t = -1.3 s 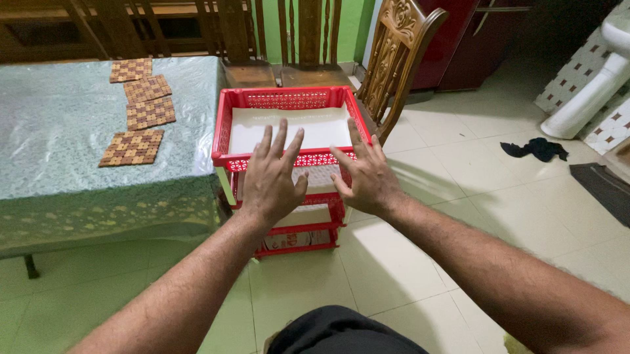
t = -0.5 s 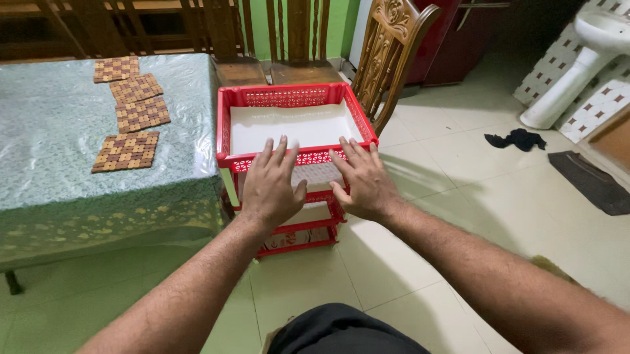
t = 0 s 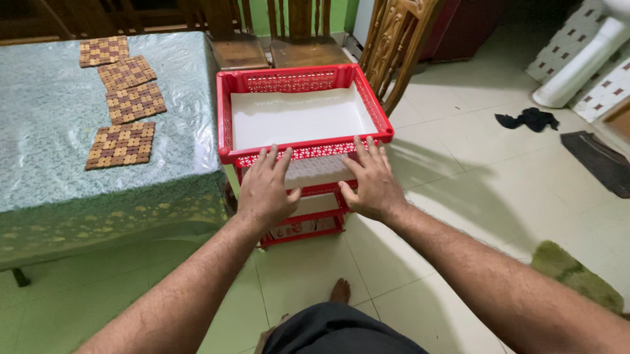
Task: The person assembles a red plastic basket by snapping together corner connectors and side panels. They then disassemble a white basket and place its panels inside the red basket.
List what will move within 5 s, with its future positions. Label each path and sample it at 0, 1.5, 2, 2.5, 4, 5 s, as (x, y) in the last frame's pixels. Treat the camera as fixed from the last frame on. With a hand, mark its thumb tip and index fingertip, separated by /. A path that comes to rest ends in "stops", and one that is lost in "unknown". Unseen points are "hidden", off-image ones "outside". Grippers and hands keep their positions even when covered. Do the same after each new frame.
red and white tiered plastic basket rack: (300, 148) (328, 123) (344, 109) (346, 111) (321, 120) (303, 106)
left hand: (298, 189)/(287, 147) (262, 110)/(251, 116) (288, 92)/(289, 79) (285, 83)/(286, 85) (257, 130)/(260, 126) (262, 96)/(261, 94)
right hand: (343, 185)/(345, 156) (410, 139)/(411, 142) (428, 111)/(434, 114) (426, 113)/(425, 117) (384, 127)/(406, 114) (274, 71)/(276, 65)

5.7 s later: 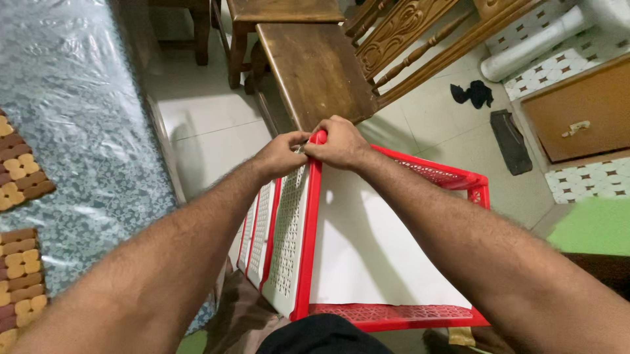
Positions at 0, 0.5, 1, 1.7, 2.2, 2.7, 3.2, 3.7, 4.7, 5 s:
red and white tiered plastic basket rack: (364, 246) (363, 242) (368, 241) (379, 259) (356, 291) (343, 292) (341, 298) (347, 310) (348, 288) (348, 287)
left hand: (306, 162)/(312, 139) (308, 158)/(313, 139) (306, 163)/(311, 143) (279, 239)/(274, 219) (268, 321)/(251, 275) (286, 302)/(258, 271) (279, 307)/(262, 281) (264, 303)/(274, 289) (257, 277)/(267, 273) (253, 275)/(262, 270)
right hand: (308, 148)/(320, 137) (308, 154)/(319, 139) (308, 153)/(320, 139) (272, 280)/(290, 223) (268, 332)/(250, 299) (275, 336)/(263, 297) (281, 338)/(276, 311) (277, 341)/(274, 312) (275, 343)/(272, 311) (276, 345)/(276, 309)

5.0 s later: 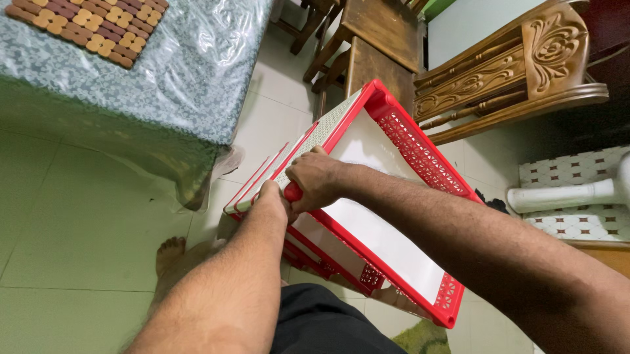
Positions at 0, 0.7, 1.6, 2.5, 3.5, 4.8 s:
red and white tiered plastic basket rack: (366, 206) (368, 202) (392, 227) (457, 265) (460, 272) (418, 226)
left hand: (279, 180)/(286, 182) (261, 174)/(266, 178) (285, 138)/(268, 146) (454, 353)/(464, 331) (450, 335)/(457, 331) (409, 291)/(400, 294)
right hand: (294, 212)/(305, 192) (295, 199)/(300, 181) (319, 202)/(334, 178) (426, 346)/(444, 332) (431, 320)/(451, 303) (463, 309)/(446, 305)

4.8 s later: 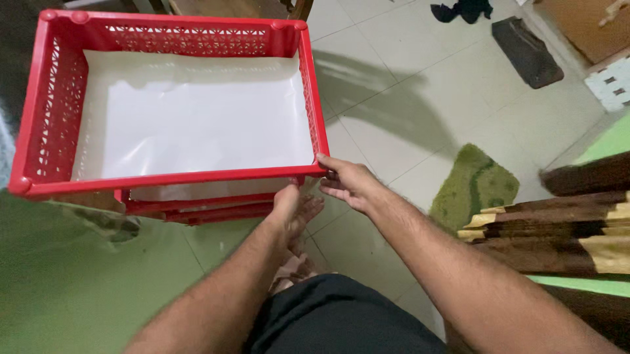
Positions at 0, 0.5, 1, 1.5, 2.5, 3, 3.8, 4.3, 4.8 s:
red and white tiered plastic basket rack: (182, 123) (196, 111) (209, 118) (214, 105) (194, 118) (183, 129) (199, 133) (201, 128) (210, 128)
left hand: (298, 178)/(307, 186) (325, 164)/(311, 157) (293, 134)/(289, 127) (306, 119)/(295, 119) (306, 108)/(297, 112) (286, 141)/(288, 138) (301, 167)/(311, 162) stops
right hand: (321, 154)/(319, 164) (319, 165)/(309, 146) (293, 124)/(294, 113) (282, 112)/(295, 104) (282, 100)/(287, 94) (289, 114)/(289, 90) (315, 141)/(318, 160) (310, 140)/(309, 156) (312, 152)/(310, 157)

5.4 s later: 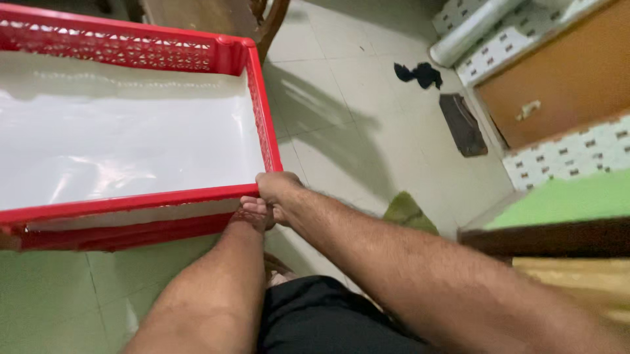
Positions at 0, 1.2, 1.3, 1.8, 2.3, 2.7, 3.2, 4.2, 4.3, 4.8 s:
red and white tiered plastic basket rack: (128, 133) (130, 162) (130, 162) (130, 162) (125, 155) (114, 137) (133, 127) (133, 127) (130, 132) (123, 145)
left hand: (261, 199)/(269, 201) (292, 244)/(284, 259) (312, 219)/(304, 238) (311, 87)/(284, 78) (271, 63)/(253, 55) (262, 71)/(248, 64) (271, 69)/(253, 71) (275, 67)/(258, 65) (275, 67)/(257, 64) (282, 71)/(256, 72)
right hand: (261, 180)/(258, 191) (312, 186)/(310, 195) (322, 172)/(318, 180) (309, 103)/(301, 112) (252, 79)/(240, 78) (255, 75)/(237, 75) (253, 69)/(242, 77) (256, 62)/(246, 71) (251, 67)/(244, 74) (247, 86)/(247, 95)

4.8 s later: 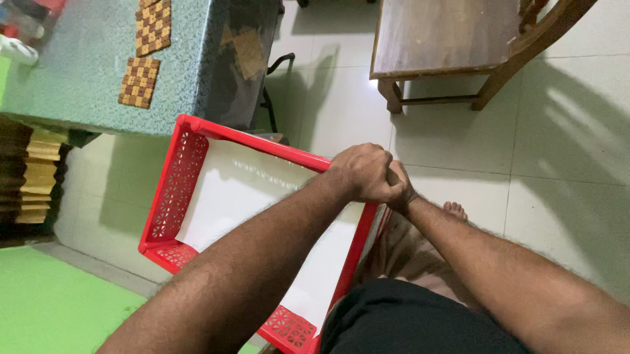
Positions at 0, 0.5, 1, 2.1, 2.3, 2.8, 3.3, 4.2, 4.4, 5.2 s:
red and white tiered plastic basket rack: (266, 226) (263, 229) (262, 229) (276, 253) (276, 258) (268, 236) (258, 245) (282, 216) (303, 199) (339, 190)
left hand: (400, 187)/(375, 177) (396, 183)/(375, 179) (395, 198)/(380, 177) (302, 218)/(306, 192) (291, 228)/(294, 200) (278, 221)/(273, 209) (271, 250)/(272, 238) (321, 248)/(296, 204) (218, 227)/(145, 232) (301, 265)/(289, 262)
right hand: (373, 176)/(373, 182) (366, 179)/(368, 180) (362, 181)/(364, 176) (319, 173)/(322, 178) (319, 172)/(319, 183) (312, 173)/(317, 184) (315, 205)/(320, 211) (384, 186)/(367, 194) (434, 147)/(425, 156) (410, 111)/(404, 100)

